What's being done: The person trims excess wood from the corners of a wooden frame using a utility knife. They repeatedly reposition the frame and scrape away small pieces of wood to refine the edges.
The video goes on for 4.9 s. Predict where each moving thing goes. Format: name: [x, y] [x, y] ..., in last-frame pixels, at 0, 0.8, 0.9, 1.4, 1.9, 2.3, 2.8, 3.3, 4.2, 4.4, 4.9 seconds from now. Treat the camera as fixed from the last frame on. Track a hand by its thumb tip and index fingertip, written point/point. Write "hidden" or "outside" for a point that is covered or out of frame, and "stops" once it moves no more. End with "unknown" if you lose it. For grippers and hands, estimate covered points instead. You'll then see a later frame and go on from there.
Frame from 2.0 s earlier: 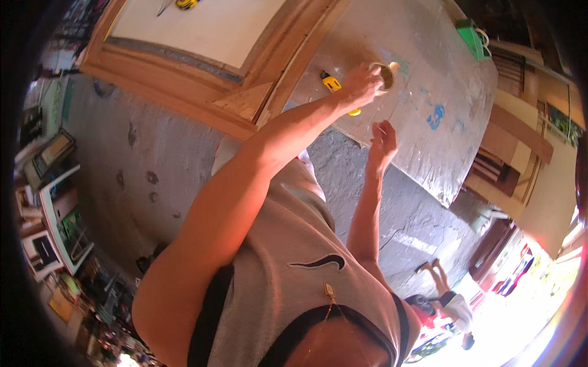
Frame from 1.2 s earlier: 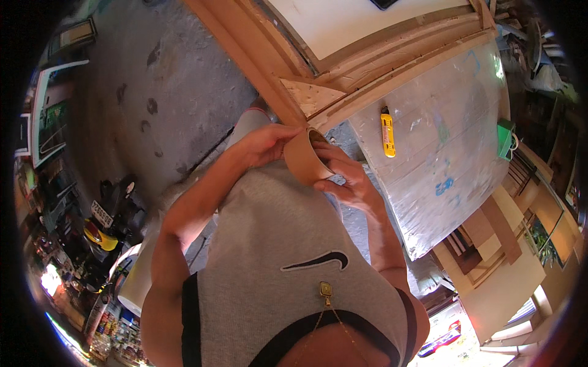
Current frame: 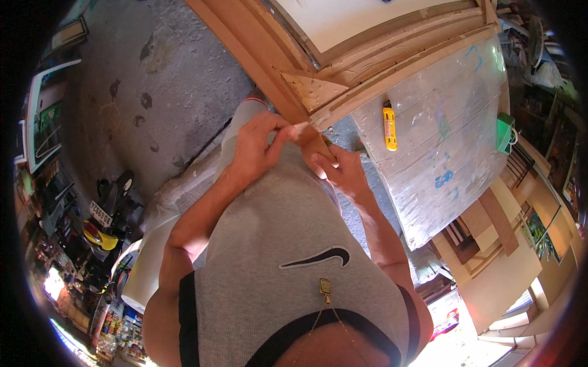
roll of brown tape: [317, 153] [343, 162] [344, 160] [341, 157] [339, 158] [338, 159] [337, 158] [336, 156] [330, 133] stops
yellow and black utility knife: [390, 127] [390, 127] [390, 127] [390, 127] [390, 127] [390, 127] [390, 127] [390, 127] [391, 119] [396, 132] [314, 145]
left hand: [288, 128]/[284, 125] [268, 75]/[257, 74] [271, 69]/[260, 69] [274, 68]/[262, 66] [277, 67]/[262, 64] [277, 67]/[263, 64] [284, 74]/[265, 61] [307, 104]/[304, 76] [295, 125]/[306, 95] [280, 104]/[293, 74] [315, 112]/[322, 107]
right hand: [314, 154]/[326, 163] [326, 164]/[336, 162] [330, 159]/[341, 157] [334, 156]/[333, 150] [331, 158]/[330, 153] [330, 158]/[330, 153] [330, 155]/[329, 150] [329, 153]/[327, 149] [381, 119]/[395, 113] [393, 127]/[394, 125] [319, 138]/[324, 141]

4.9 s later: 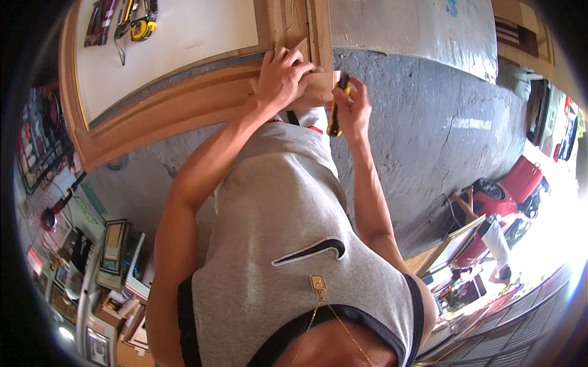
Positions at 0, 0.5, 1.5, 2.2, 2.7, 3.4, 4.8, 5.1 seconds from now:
roll of brown tape: [337, 81] [337, 81] [338, 81] outside outside stops
yellow and black utility knife: [338, 104] [327, 98] [343, 96] [396, 0] outside outside [373, 3] [373, 3]
left hand: [311, 77]/[311, 69] [311, 71]/[309, 69] [313, 120]/[307, 79] [303, 86]/[297, 77] [299, 77]/[293, 80] [296, 88]/[288, 82] [255, 90]/[231, 95] [247, 88]/[235, 95]
right hand: [338, 89]/[343, 85] [318, 91]/[329, 91] [345, 79]/[349, 84] [396, 0]/outside outside outside [310, 98]/[302, 90] [308, 96]/[300, 87]

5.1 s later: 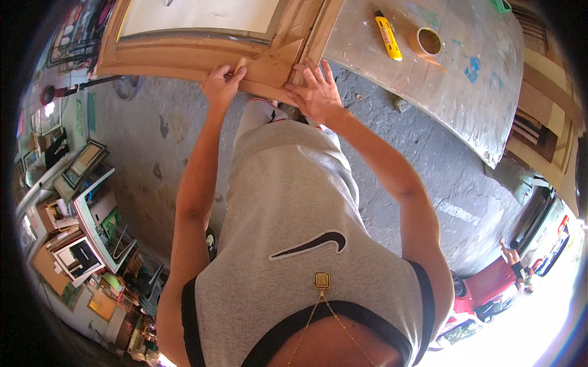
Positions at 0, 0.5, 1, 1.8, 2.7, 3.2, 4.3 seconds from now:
left hand: [245, 70]/[234, 73] [244, 67]/[229, 67] [249, 62]/[241, 64] [249, 70]/[243, 68] [251, 68]/[242, 60] [238, 72]/[235, 64] [244, 71]/[240, 68]
right hand: [290, 97]/[287, 87] [343, 57]/[350, 45] [285, 61]/[283, 51] [262, 69]/[260, 67] [266, 66]/[264, 68] [262, 69]/[257, 72] [257, 70]/[255, 70]

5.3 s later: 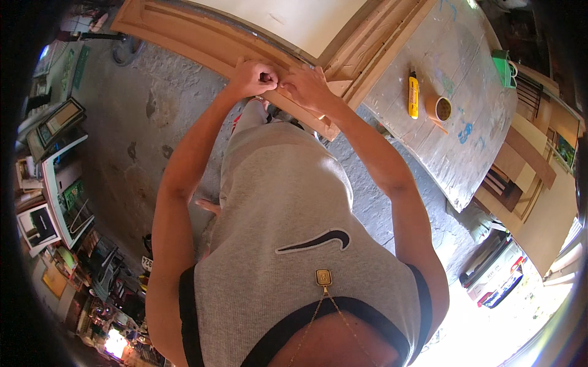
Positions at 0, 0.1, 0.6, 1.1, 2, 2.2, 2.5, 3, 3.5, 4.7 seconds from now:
yellow and black utility knife: [413, 95] [413, 95] [413, 95] [413, 95] [380, 124] [355, 137] [335, 143] [331, 142] [327, 142] [344, 146]
left hand: [274, 83]/[272, 78] [274, 81]/[272, 76] [288, 77]/[277, 72] [295, 75]/[283, 63] [309, 113]/[320, 111] [306, 114]/[316, 112] [306, 115]/[312, 112] [304, 116]/[311, 114] [303, 117]/[310, 114] [308, 115]/[313, 113]
right hand: [285, 86]/[282, 86] [284, 84]/[281, 83] [295, 65]/[298, 57] [396, 92]/[410, 81] [376, 120]/[377, 108] [342, 130]/[345, 122] [321, 135]/[328, 127] [315, 135]/[324, 125] [312, 134]/[320, 129] [324, 130]/[323, 136]

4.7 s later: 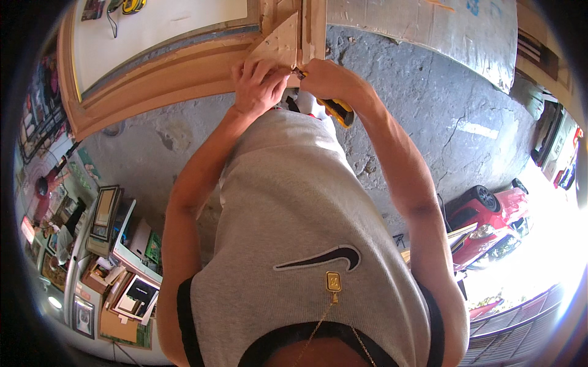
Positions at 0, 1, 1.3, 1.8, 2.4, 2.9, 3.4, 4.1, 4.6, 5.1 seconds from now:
yellow and black utility knife: [327, 99] [312, 101] [309, 102] [312, 103] [330, 90] [342, 72] [342, 72] [314, 55] stops
left hand: [285, 76]/[287, 72] [281, 76]/[283, 72] [280, 75]/[283, 71] [281, 73]/[283, 70] [283, 71]/[282, 70] [284, 72]/[281, 71] [284, 70]/[281, 67] [277, 62]/[276, 58] [263, 63]/[263, 62] [254, 59]/[251, 57]
right hand: [307, 84]/[312, 89] [300, 89]/[306, 88] [298, 89]/[304, 93] [302, 90]/[305, 97] [314, 87]/[311, 71] [322, 77]/[305, 61] [322, 73]/[305, 59] [295, 61]/[311, 45] [300, 62]/[312, 45] [299, 66]/[318, 45]

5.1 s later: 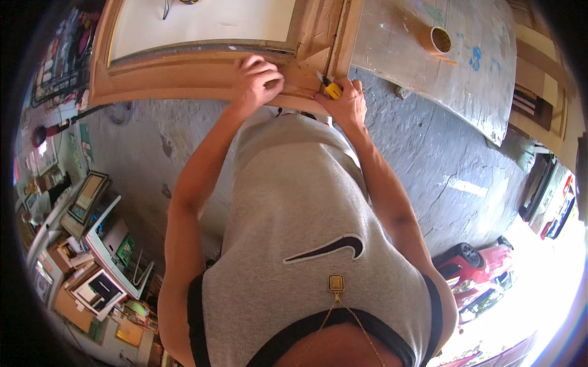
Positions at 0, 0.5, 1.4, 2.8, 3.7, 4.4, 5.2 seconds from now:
yellow and black utility knife: [335, 92] [329, 102] [278, 124] [305, 140] [324, 135] [341, 111] [344, 119]
left hand: [280, 81]/[278, 79] [271, 91]/[270, 85] [271, 91]/[271, 88] [287, 89]/[285, 86] [321, 96]/[320, 91] [291, 88]/[289, 85] [278, 92]/[276, 87]
right hand: [317, 98]/[336, 83] [311, 100]/[326, 92] [272, 112]/[284, 105] [302, 122]/[311, 120] [322, 116]/[333, 120] [324, 101]/[346, 109] [330, 105]/[348, 111]

